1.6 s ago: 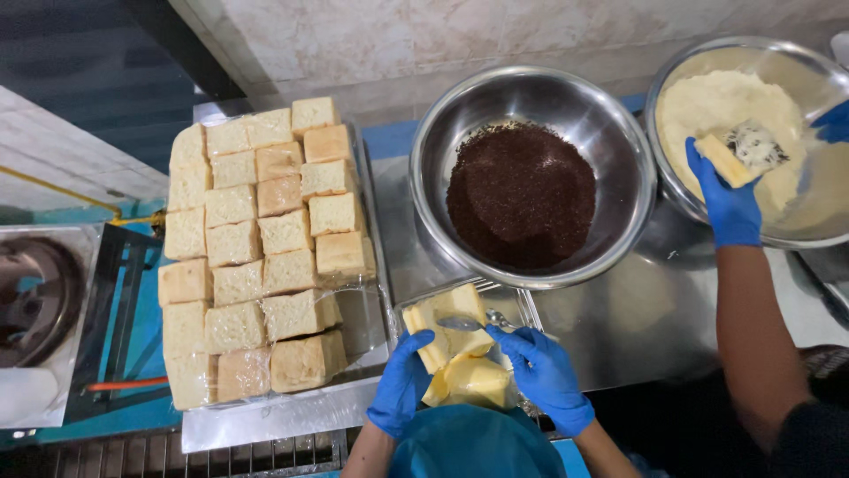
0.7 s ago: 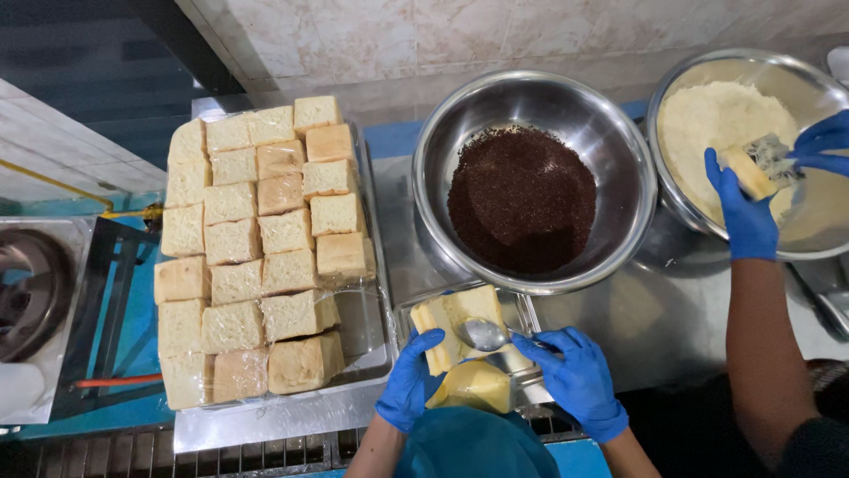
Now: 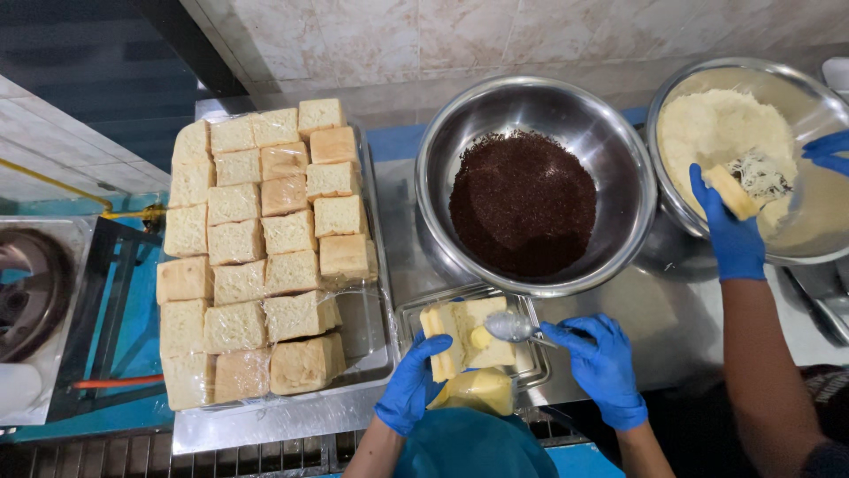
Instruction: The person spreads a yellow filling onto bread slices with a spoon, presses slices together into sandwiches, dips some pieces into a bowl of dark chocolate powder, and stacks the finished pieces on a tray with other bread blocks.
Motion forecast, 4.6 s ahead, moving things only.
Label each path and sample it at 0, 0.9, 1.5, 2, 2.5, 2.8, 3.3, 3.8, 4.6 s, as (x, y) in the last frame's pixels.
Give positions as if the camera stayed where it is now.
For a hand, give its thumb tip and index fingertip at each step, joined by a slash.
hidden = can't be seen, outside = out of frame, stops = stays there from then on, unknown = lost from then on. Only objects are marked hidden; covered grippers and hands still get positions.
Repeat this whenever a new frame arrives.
metal spreading spoon: (525, 331) (503, 337) (506, 351) (513, 351) (517, 346) (520, 321) (519, 332) (544, 333) (522, 308)
right hand: (573, 344)/(546, 325) (545, 356)/(521, 332) (551, 376)/(524, 351) (563, 371)/(532, 347) (567, 366)/(539, 346) (565, 348)/(536, 322) (561, 350)/(542, 334) (582, 344)/(568, 330) (561, 339)/(541, 314)

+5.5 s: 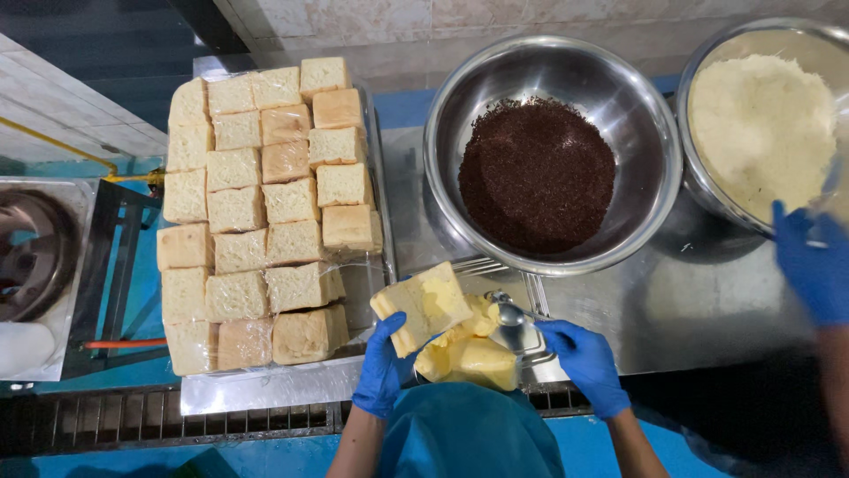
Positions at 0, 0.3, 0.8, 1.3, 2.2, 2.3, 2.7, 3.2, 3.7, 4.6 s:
split bread block: (422, 307) (451, 310) (457, 305) (468, 301) (465, 304) (466, 305) (464, 294) (439, 281) (453, 295) (450, 289)
metal spreading spoon: (520, 317) (500, 317) (547, 322) (516, 306) (511, 305) (513, 315) (490, 303) (464, 329) (478, 318) (470, 340)
left hand: (401, 319)/(409, 293) (424, 318)/(433, 298) (432, 309)/(443, 290) (447, 310)/(453, 273) (446, 313)/(453, 278) (447, 313)/(452, 278) (425, 301)/(443, 275) (375, 304)/(419, 261) (386, 308)/(424, 265) (389, 297)/(430, 261)
right hand: (547, 336)/(540, 323) (542, 334)/(528, 321) (593, 325)/(572, 316) (644, 213)/(628, 205) (651, 190)/(632, 186) (650, 189)/(631, 186) (653, 186)/(627, 187) stops

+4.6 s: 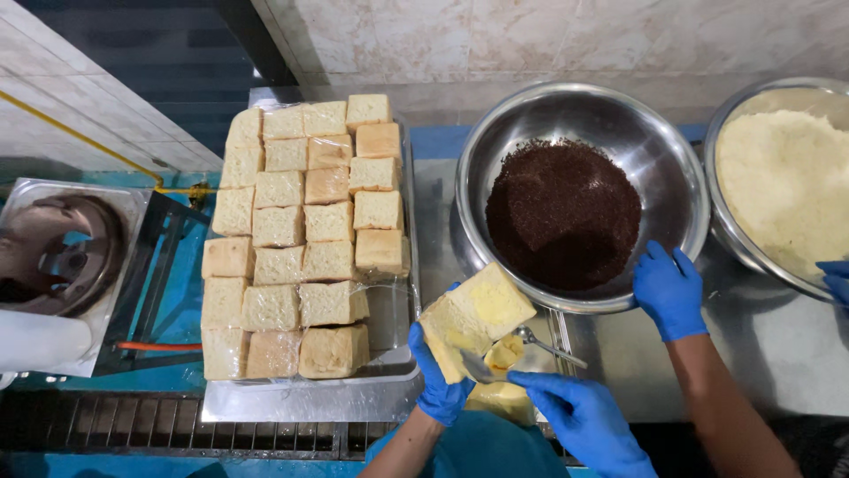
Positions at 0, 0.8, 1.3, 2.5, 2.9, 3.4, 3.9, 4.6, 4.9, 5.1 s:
split bread block: (475, 319) (482, 324) (458, 307) (469, 302) (484, 317) (526, 320) (567, 326) (611, 258) stops
metal spreading spoon: (490, 372) (509, 327) (499, 360) (513, 367) (523, 360) (558, 417) (564, 454) (590, 427) (581, 418) (563, 409)
left hand: (415, 322)/(457, 289) (419, 327)/(455, 293) (400, 327)/(437, 286) (409, 312)/(447, 276) (426, 319)/(461, 287) (467, 306)/(513, 291) (513, 302)/(559, 300) (531, 301)/(553, 302) (390, 300)/(391, 287) (372, 269)/(367, 260)
right hand: (679, 233)/(650, 229) (679, 232)/(652, 234) (678, 232)/(649, 230) (637, 251)/(639, 231) (653, 246)/(636, 233) (671, 280)/(663, 263) (537, 348)/(535, 308) (606, 349)/(637, 305) (652, 342)/(636, 313) (643, 324)/(617, 305)

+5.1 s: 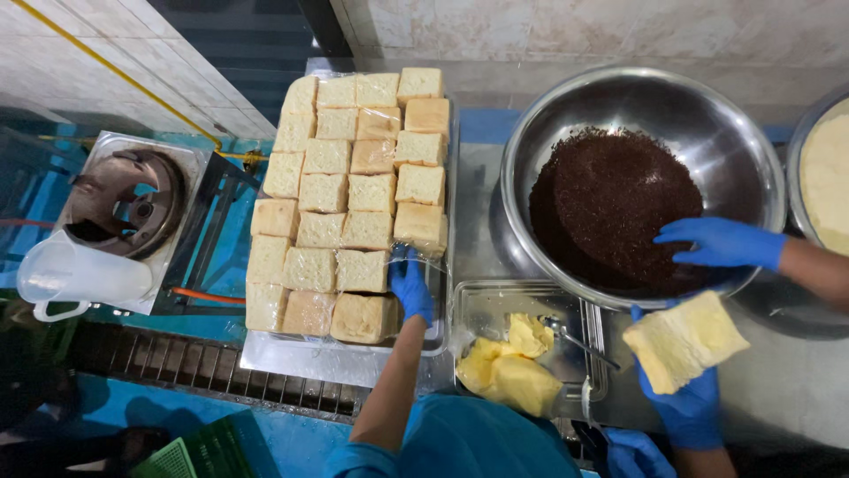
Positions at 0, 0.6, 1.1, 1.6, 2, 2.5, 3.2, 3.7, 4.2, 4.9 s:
metal spreading spoon: (589, 409) (597, 388) (453, 303) (379, 321) (394, 378) (397, 365) (398, 365) (366, 315) (347, 301) (333, 297)
clear plastic wrap: (348, 210) (348, 210) (354, 202) (356, 196) (357, 199) (370, 195) (366, 196) (356, 185) (342, 182) (349, 180)
left hand: (409, 245)/(405, 236) (412, 239)/(409, 238) (338, 342)/(321, 338) (364, 333)/(354, 332) (363, 347)/(352, 350) (360, 351)/(349, 342) (346, 343)/(344, 339) (344, 344)/(349, 342) (350, 318)/(329, 302) (352, 304)/(340, 293)
right hand: (690, 333)/(662, 311) (691, 286)/(657, 266) (422, 314)/(418, 309) (387, 314)/(370, 293) (385, 353)/(371, 347) (410, 358)/(387, 331) (410, 358)/(391, 334) (385, 309)/(359, 299) (365, 293)/(355, 285) (346, 292)/(341, 285)

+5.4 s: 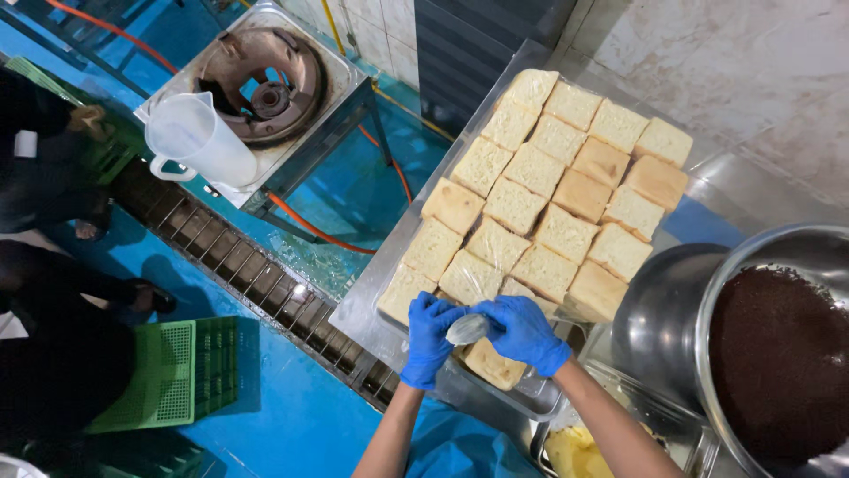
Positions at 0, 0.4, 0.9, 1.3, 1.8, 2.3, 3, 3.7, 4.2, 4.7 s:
metal spreading spoon: (472, 327) (479, 339) (476, 337) (479, 329) (481, 326) (487, 325) (479, 302) (484, 315) (537, 368) (552, 385)
golden-topped bread block: (495, 362) (495, 362) (495, 362) (495, 362) (495, 362) (495, 362) (495, 362) (495, 362) (493, 353) (512, 375)
clear plastic wrap: (535, 203) (535, 204) (535, 211) (534, 209) (534, 202) (535, 201) (536, 202) (537, 204) (528, 228) (528, 228)
left hand: (467, 327)/(467, 308) (473, 339)/(471, 333) (452, 339)/(459, 335) (449, 336)/(449, 330) (452, 327)/(456, 322) (444, 344)/(445, 339) (442, 351)/(443, 346) (438, 320)/(441, 303) (473, 378)/(465, 343) (477, 400)/(476, 365)
right hand: (487, 327)/(475, 310) (495, 331)/(487, 325) (494, 328)/(483, 322) (495, 324)/(487, 316) (498, 320)/(490, 313) (505, 318)/(498, 313) (500, 298)/(491, 291) (502, 308)/(492, 297) (524, 371)/(522, 365) (510, 398)/(526, 374)

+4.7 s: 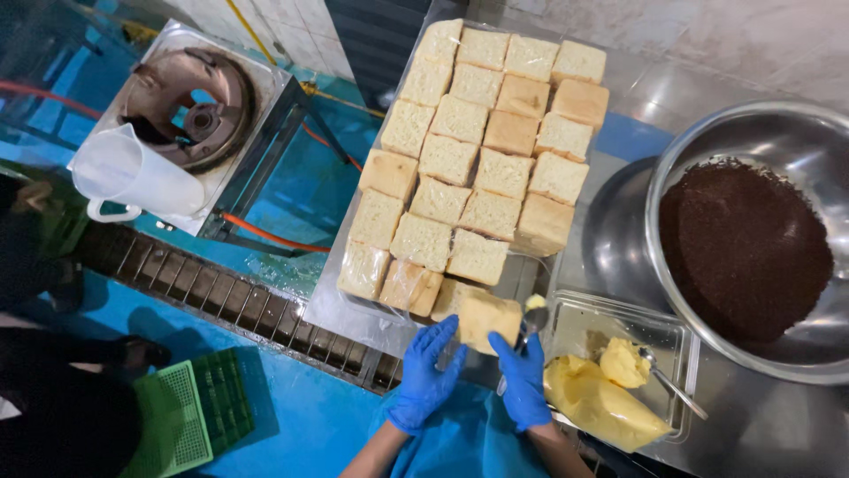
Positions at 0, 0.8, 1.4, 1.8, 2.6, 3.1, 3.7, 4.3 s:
metal spreading spoon: (532, 323) (666, 370) (685, 387) (670, 373) (655, 393) (634, 363) (655, 388) (697, 387)
golden-topped bread block: (488, 321) (633, 355) (646, 370) (635, 369) (608, 330) (590, 330) (584, 335) (671, 364)
left hand: (463, 354)/(454, 322) (641, 379)/(614, 306) (636, 362)/(639, 336) (629, 364)/(630, 331) (586, 319)/(586, 295) (565, 315)/(570, 299) (559, 323)/(560, 301) (640, 344)/(646, 316)
right hand: (495, 345)/(506, 320) (612, 389)/(655, 351) (662, 391)/(670, 368) (657, 381)/(665, 360) (665, 411)/(659, 396) (657, 391)/(647, 369) (675, 414)/(663, 393) (744, 430)/(724, 398)

